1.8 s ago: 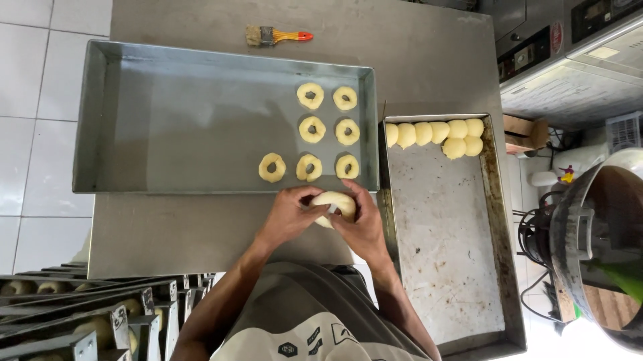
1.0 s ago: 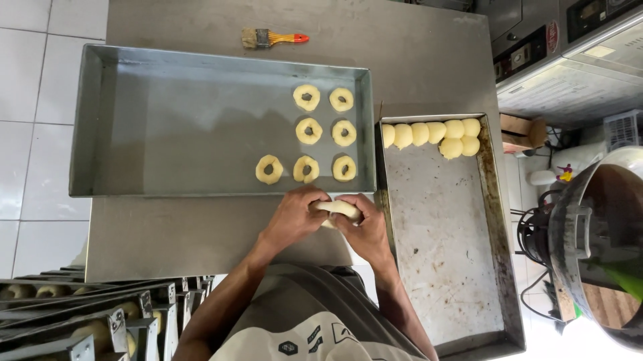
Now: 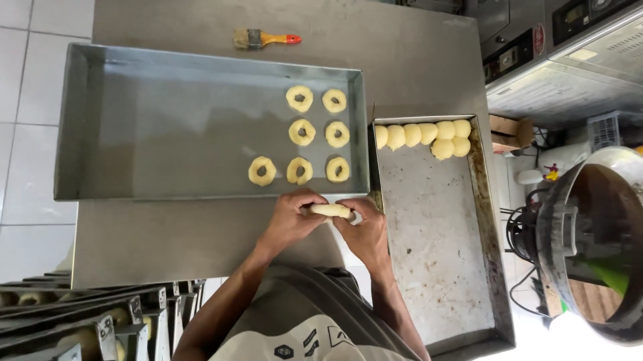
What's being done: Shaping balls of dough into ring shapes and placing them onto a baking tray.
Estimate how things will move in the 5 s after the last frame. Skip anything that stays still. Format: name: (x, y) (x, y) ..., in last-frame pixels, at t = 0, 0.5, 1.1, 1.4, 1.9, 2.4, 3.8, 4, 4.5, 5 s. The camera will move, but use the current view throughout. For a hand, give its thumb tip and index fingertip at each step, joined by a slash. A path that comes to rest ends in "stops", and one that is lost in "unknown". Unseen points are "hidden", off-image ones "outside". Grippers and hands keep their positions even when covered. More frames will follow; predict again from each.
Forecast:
pale yellow dough piece: (331, 211) (333, 206) (325, 202) (327, 201) (331, 205) (263, 128) (275, 128) (279, 121) stops
pale yellow dough piece: (442, 149) (442, 149) (442, 149) (442, 149) (442, 149) (442, 149) (442, 149) (442, 149) (456, 136) (449, 157)
left hand: (324, 217)/(328, 208) (324, 211)/(333, 180) (317, 208)/(326, 191) (318, 206)/(328, 183) (322, 212)/(324, 207) (267, 136)/(263, 131) (292, 128)/(284, 92) (291, 136)/(286, 104) (264, 152)/(258, 133) (280, 162)/(276, 144)
right hand: (337, 216)/(338, 203) (334, 215)/(334, 195) (328, 213)/(330, 189) (325, 213)/(332, 199) (328, 213)/(333, 206) (343, 215)/(350, 194) (418, 171)/(417, 165) (442, 152)/(458, 162) (467, 123)/(477, 129) (452, 152)/(458, 156)

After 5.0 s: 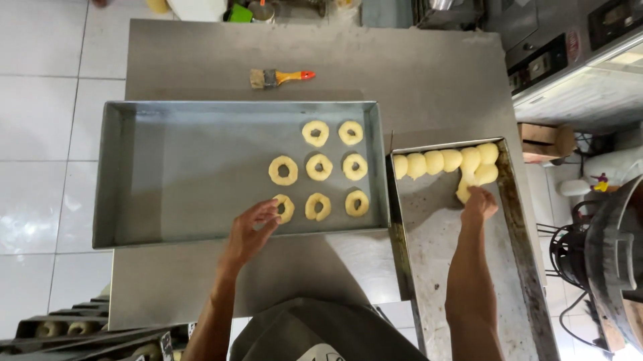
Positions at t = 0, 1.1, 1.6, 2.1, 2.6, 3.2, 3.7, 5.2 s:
pale yellow dough piece: (466, 191) (466, 235) (459, 244) (458, 235) (386, 238) (342, 272) (345, 273) (330, 252)
right hand: (469, 185)/(476, 189) (466, 236)/(479, 238) (455, 245)/(468, 246) (466, 247)/(488, 229) (397, 254)/(398, 233) (349, 285)/(346, 241) (353, 283)/(346, 253) (329, 265)/(346, 233)

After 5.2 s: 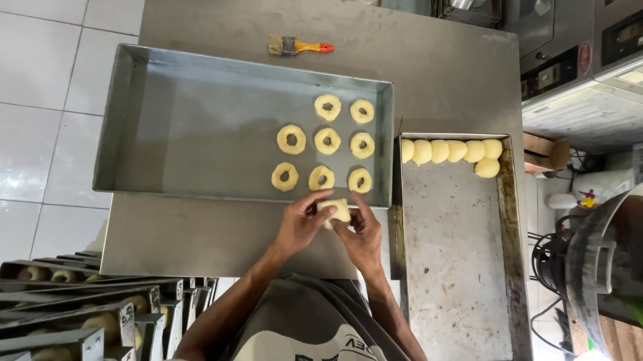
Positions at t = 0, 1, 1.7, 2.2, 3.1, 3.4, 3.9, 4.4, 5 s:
left hand: (336, 211)/(334, 191) (337, 221)/(329, 180) (325, 225)/(333, 189) (332, 230)/(330, 222) (325, 233)/(330, 194) (326, 222)/(335, 208) (320, 212)/(323, 203) (324, 218)/(329, 200) (327, 220)/(335, 189)
right hand: (332, 224)/(352, 195) (338, 221)/(360, 193) (337, 228)/(350, 190) (333, 226)/(332, 210) (335, 231)/(349, 187) (334, 230)/(344, 192) (327, 220)/(338, 195) (327, 223)/(335, 200) (328, 223)/(336, 190)

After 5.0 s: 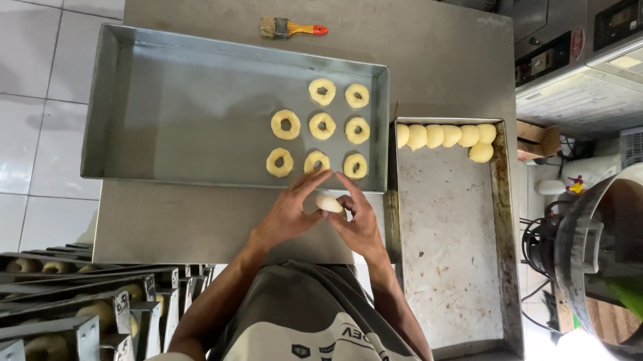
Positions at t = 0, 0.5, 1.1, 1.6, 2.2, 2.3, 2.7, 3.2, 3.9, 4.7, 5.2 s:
pale yellow dough piece: (330, 205) (328, 200) (331, 209) (328, 200) (330, 202) (331, 203) (320, 195) (324, 208) (329, 203) (330, 198) (336, 201)
left hand: (325, 209)/(333, 178) (322, 199)/(329, 190) (321, 210)/(326, 195) (323, 205)/(329, 191) (322, 203)/(326, 196) (320, 204)/(326, 199) (324, 204)/(327, 181) (315, 203)/(323, 196) (322, 203)/(327, 191) (333, 205)/(335, 194) (328, 205)/(330, 190)
right hand: (326, 212)/(334, 179) (335, 206)/(332, 199) (334, 219)/(340, 179) (336, 209)/(336, 186) (333, 207)/(331, 194) (332, 209)/(329, 198) (326, 208)/(322, 185) (330, 211)/(327, 196) (327, 210)/(328, 198) (335, 206)/(336, 187) (339, 213)/(345, 179)

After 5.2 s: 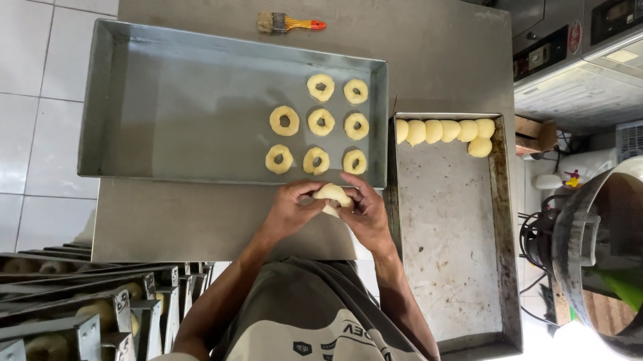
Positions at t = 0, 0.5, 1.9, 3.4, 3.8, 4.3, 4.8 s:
pale yellow dough piece: (334, 198) (330, 203) (322, 180) (293, 81) (284, 84) stops
pale yellow dough piece: (480, 146) (480, 146) (480, 146) (480, 146) (493, 139) (488, 153) (484, 194)
left hand: (326, 202)/(328, 187) (328, 207)/(327, 191) (316, 179)/(317, 173) (296, 73)/(290, 52) (283, 88)/(281, 77) (258, 129)/(256, 119) (275, 143)/(272, 130)
right hand: (337, 210)/(343, 175) (335, 206)/(325, 193) (335, 204)/(343, 178) (502, 157)/(507, 162) (506, 131)/(502, 148) (492, 152)/(502, 156) (475, 197)/(490, 199)

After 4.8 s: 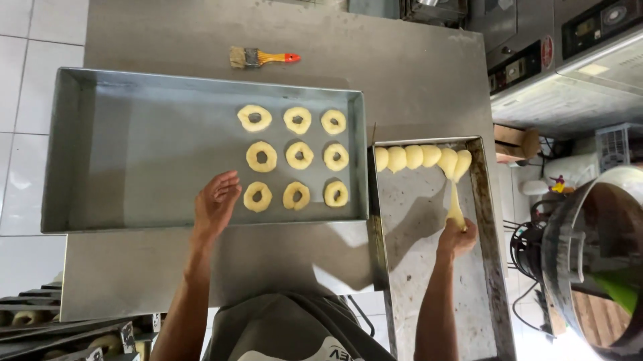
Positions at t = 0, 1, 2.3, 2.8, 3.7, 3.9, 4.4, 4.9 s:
pale yellow dough piece: (456, 216) (302, 244) (308, 245) (304, 245) (305, 250) (307, 253) (302, 256) (300, 258)
left hand: (240, 187)/(237, 173) (313, 247)/(302, 242) (307, 253)/(304, 221) (305, 251)/(305, 218) (292, 250)/(286, 207) (289, 255)/(298, 217) (301, 258)/(302, 246) (298, 259)/(297, 252)
right hand: (450, 217)/(465, 218) (306, 256)/(313, 235) (304, 252)/(324, 225) (302, 250)/(313, 236) (318, 256)/(323, 217) (327, 253)/(322, 215) (305, 265)/(309, 229) (301, 267)/(306, 235)

